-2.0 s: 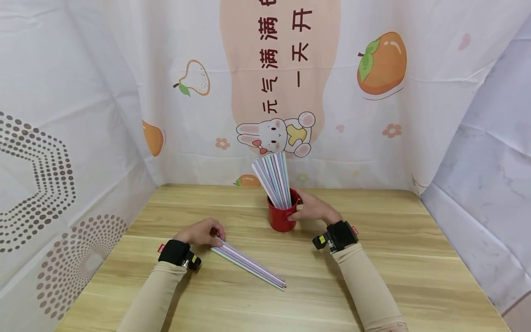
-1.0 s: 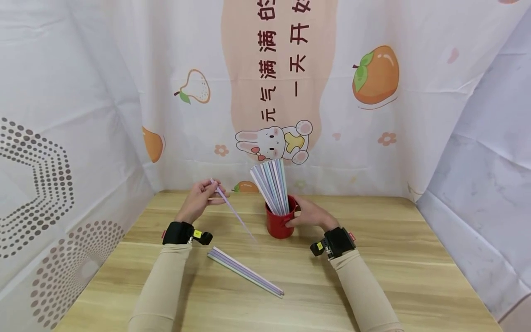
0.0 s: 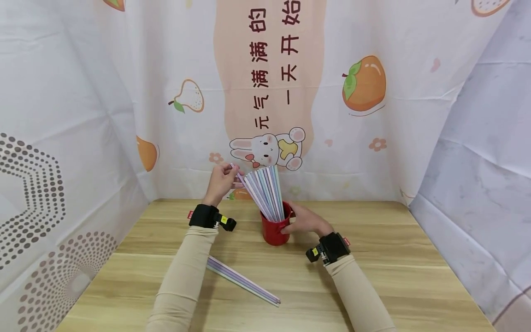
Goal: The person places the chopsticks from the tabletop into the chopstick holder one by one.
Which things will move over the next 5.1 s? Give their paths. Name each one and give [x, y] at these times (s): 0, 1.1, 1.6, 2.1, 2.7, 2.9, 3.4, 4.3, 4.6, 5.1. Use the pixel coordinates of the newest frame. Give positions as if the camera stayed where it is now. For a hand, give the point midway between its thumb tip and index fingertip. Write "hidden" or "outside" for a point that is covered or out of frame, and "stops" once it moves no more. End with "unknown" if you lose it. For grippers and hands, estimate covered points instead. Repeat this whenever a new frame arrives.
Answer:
pale pink chopstick: [245, 278] [245, 278] [245, 278] [245, 278] [246, 277] [246, 277] [246, 264] [236, 242] [240, 228] [241, 206]
left hand: [243, 169] [264, 179] [243, 229] [217, 260] [216, 263] [216, 263] [217, 258] [215, 209] [221, 199] [229, 166]

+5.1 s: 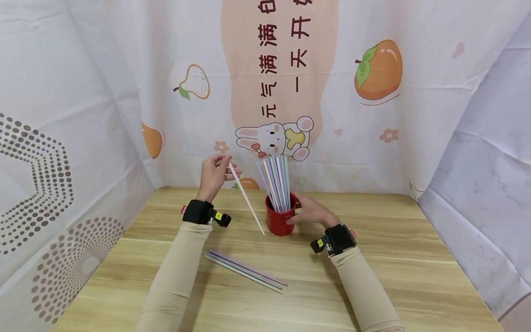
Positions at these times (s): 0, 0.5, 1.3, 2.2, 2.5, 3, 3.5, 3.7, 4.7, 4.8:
pale pink chopstick: [246, 197] [255, 174] [269, 188] hidden hidden hidden hidden hidden hidden hidden
purple chopstick: [248, 268] [248, 268] [248, 268] [248, 268] [248, 268] [248, 268] [248, 268] [246, 265] [238, 202] [239, 191]
left hand: [235, 156] [241, 137] [267, 157] [258, 198] [242, 233] [223, 262] [221, 261] [223, 256] [230, 175] [234, 169]

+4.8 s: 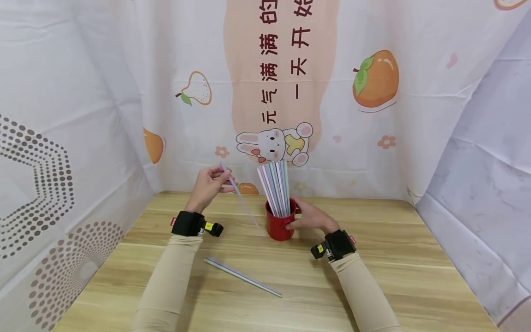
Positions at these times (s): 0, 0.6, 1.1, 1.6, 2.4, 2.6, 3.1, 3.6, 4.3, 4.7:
purple chopstick: [240, 196] [260, 177] [263, 187] [268, 193] hidden hidden hidden hidden hidden hidden
purple chopstick: [244, 276] [244, 276] [244, 276] [244, 276] [244, 276] [244, 276] [244, 276] [245, 269] [226, 242] [227, 210]
left hand: [235, 173] [254, 150] [262, 170] [270, 178] [252, 219] [237, 232] [221, 263] [217, 269] [212, 222] [218, 189]

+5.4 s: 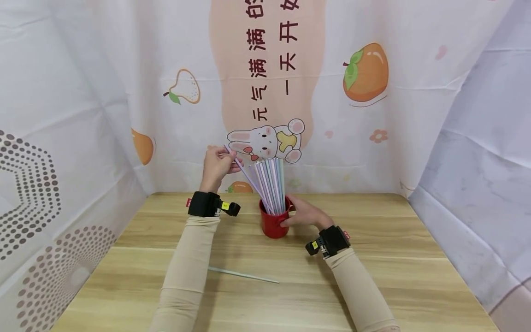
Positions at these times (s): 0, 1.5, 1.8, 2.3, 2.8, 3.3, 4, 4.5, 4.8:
purple chopstick: [246, 175] [260, 190] hidden hidden hidden hidden hidden hidden hidden
mint green chopstick: [238, 274] [238, 274] [238, 274] [238, 274] [238, 272] [235, 268] [209, 254] [232, 198] [242, 176]
left hand: [240, 153] [261, 180] [246, 203] [218, 243] [211, 271] [209, 267] [199, 213] [212, 161] [223, 143]

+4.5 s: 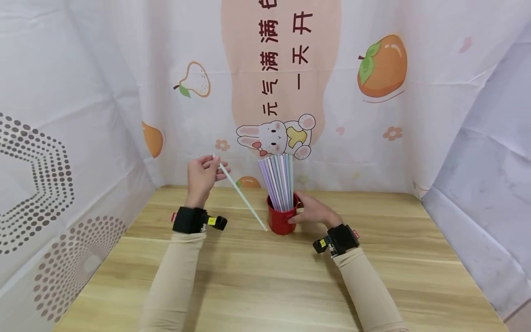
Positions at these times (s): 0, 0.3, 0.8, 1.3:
mint green chopstick: [241, 194] [251, 172] [262, 179] [267, 186]
left hand: [221, 155] [233, 137] [250, 146] [262, 159]

